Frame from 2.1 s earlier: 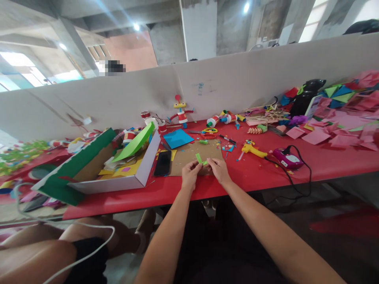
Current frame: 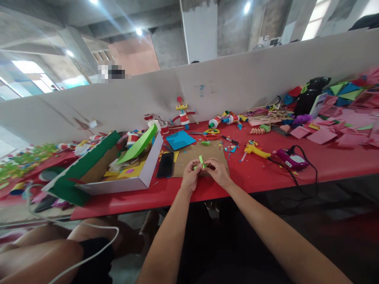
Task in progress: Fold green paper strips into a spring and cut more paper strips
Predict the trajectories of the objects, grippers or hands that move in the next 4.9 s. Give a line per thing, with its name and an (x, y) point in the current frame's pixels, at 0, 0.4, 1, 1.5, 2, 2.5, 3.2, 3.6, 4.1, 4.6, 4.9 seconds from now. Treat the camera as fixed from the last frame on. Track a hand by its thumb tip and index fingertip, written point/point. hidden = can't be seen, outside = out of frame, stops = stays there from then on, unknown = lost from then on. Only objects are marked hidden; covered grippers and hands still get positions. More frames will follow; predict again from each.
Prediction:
left hand: (203, 165)/(200, 162) (202, 164)/(198, 162) (190, 160)/(200, 163) (205, 169)/(203, 159) (203, 164)/(203, 164) (199, 162)/(200, 160) (203, 165)/(201, 163) stops

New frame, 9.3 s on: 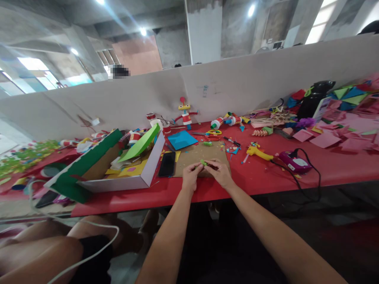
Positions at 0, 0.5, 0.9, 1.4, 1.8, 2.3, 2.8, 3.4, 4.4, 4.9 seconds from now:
right hand: (206, 166)/(203, 160) (206, 167)/(203, 162) (208, 165)/(207, 162) (208, 165)/(208, 163) (208, 165)/(207, 164) (206, 166)/(204, 163) (206, 166)/(204, 163) (209, 163)/(208, 166) stops

